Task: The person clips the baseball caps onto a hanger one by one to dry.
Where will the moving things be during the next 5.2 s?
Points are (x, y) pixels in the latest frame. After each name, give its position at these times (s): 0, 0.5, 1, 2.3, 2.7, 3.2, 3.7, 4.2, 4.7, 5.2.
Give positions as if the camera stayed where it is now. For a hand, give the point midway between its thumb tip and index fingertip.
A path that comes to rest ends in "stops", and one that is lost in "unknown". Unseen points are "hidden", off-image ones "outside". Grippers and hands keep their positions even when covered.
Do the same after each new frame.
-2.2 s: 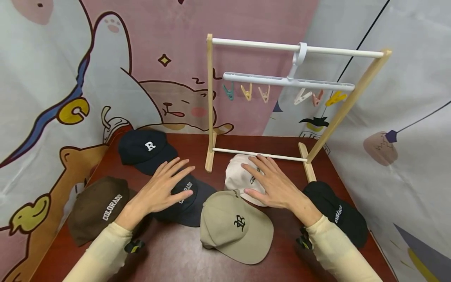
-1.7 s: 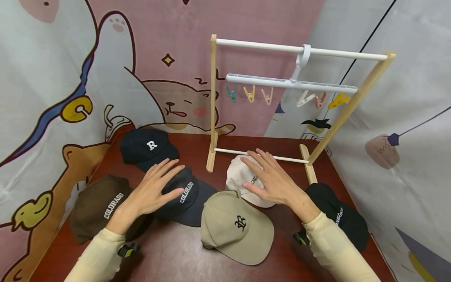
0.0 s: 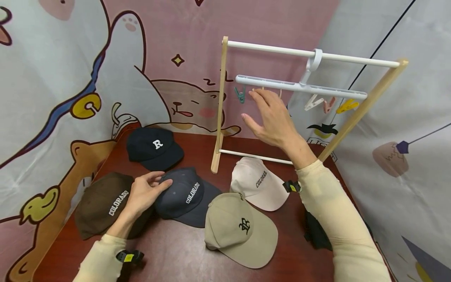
gray-blue Colorado baseball cap: (185, 197) (186, 196) (188, 189) (210, 159) (212, 157) (216, 154) (220, 151) (222, 147) (226, 145) (229, 144)
white hanger with colored clips: (302, 87) (302, 87) (301, 88) (303, 88) (302, 87) (303, 87) (300, 87) (298, 87) (294, 86) (292, 86)
left hand: (173, 176) (176, 176) (187, 167) (212, 140) (215, 137) (220, 133) (227, 127) (227, 117) (233, 117) (237, 117)
right hand: (251, 104) (250, 81) (241, 80) (243, 96) (244, 100) (244, 100) (245, 93) (243, 88) (241, 85) (237, 85)

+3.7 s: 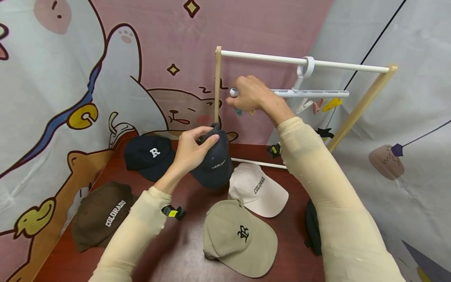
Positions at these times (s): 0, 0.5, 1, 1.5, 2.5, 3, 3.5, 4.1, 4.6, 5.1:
gray-blue Colorado baseball cap: (213, 159) (215, 155) (219, 154) (222, 152) (225, 152) (225, 152) (226, 154) (225, 154) (225, 156) (224, 158)
left hand: (222, 133) (222, 124) (228, 124) (232, 123) (233, 120) (234, 120) (234, 121) (234, 122) (234, 123) (233, 126)
right hand: (239, 100) (237, 95) (235, 92) (231, 93) (230, 96) (230, 98) (228, 101) (228, 102) (230, 103) (230, 105)

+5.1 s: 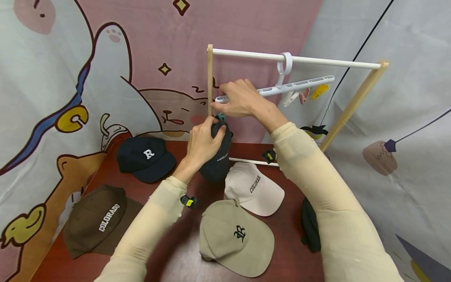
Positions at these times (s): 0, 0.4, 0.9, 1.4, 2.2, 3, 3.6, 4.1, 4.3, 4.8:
left hand: (227, 125) (227, 130) (226, 130) (224, 131) (225, 136) (225, 140) (206, 151) (165, 159) (145, 163) (102, 173)
right hand: (223, 104) (223, 104) (234, 103) (244, 107) (246, 111) stops

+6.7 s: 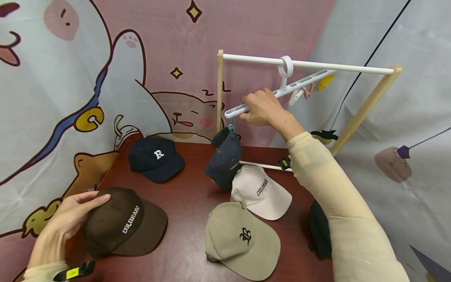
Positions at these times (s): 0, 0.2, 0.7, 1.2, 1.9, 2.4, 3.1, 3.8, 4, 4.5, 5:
brown Colorado baseball cap: (125, 222) (126, 223) (122, 221) (129, 201) (151, 189) (170, 183) (183, 181) (221, 172) (224, 165) (230, 159) (231, 158)
white hanger with colored clips: (283, 92) (282, 91) (282, 91) (281, 92) (280, 93) (279, 94) (275, 94) (271, 95) stops
left hand: (112, 193) (116, 195) (122, 188) (134, 174) (163, 159) (194, 151) (200, 151) (236, 142) (240, 137) (244, 130) (241, 127)
right hand: (252, 114) (250, 112) (249, 111) (247, 110) (245, 109) (242, 107) (239, 106) (234, 106) (234, 105) (234, 102) (235, 102)

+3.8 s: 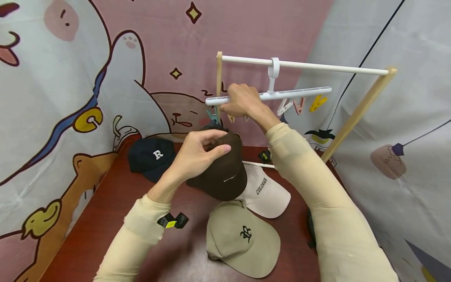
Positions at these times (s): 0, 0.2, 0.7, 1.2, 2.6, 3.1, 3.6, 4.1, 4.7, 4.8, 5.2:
brown Colorado baseball cap: (221, 171) (224, 164) (230, 158) stops
left hand: (235, 142) (240, 137) (243, 130) (240, 127) (237, 123) stops

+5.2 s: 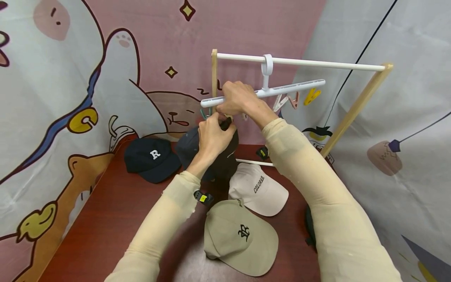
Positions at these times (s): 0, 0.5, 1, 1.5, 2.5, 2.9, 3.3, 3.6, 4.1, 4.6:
left hand: (235, 122) (234, 125) (232, 128) (231, 128) (230, 131) (229, 134) (216, 139) (191, 136) (155, 134) (143, 135)
right hand: (230, 105) (228, 106) (232, 107) (244, 104) stops

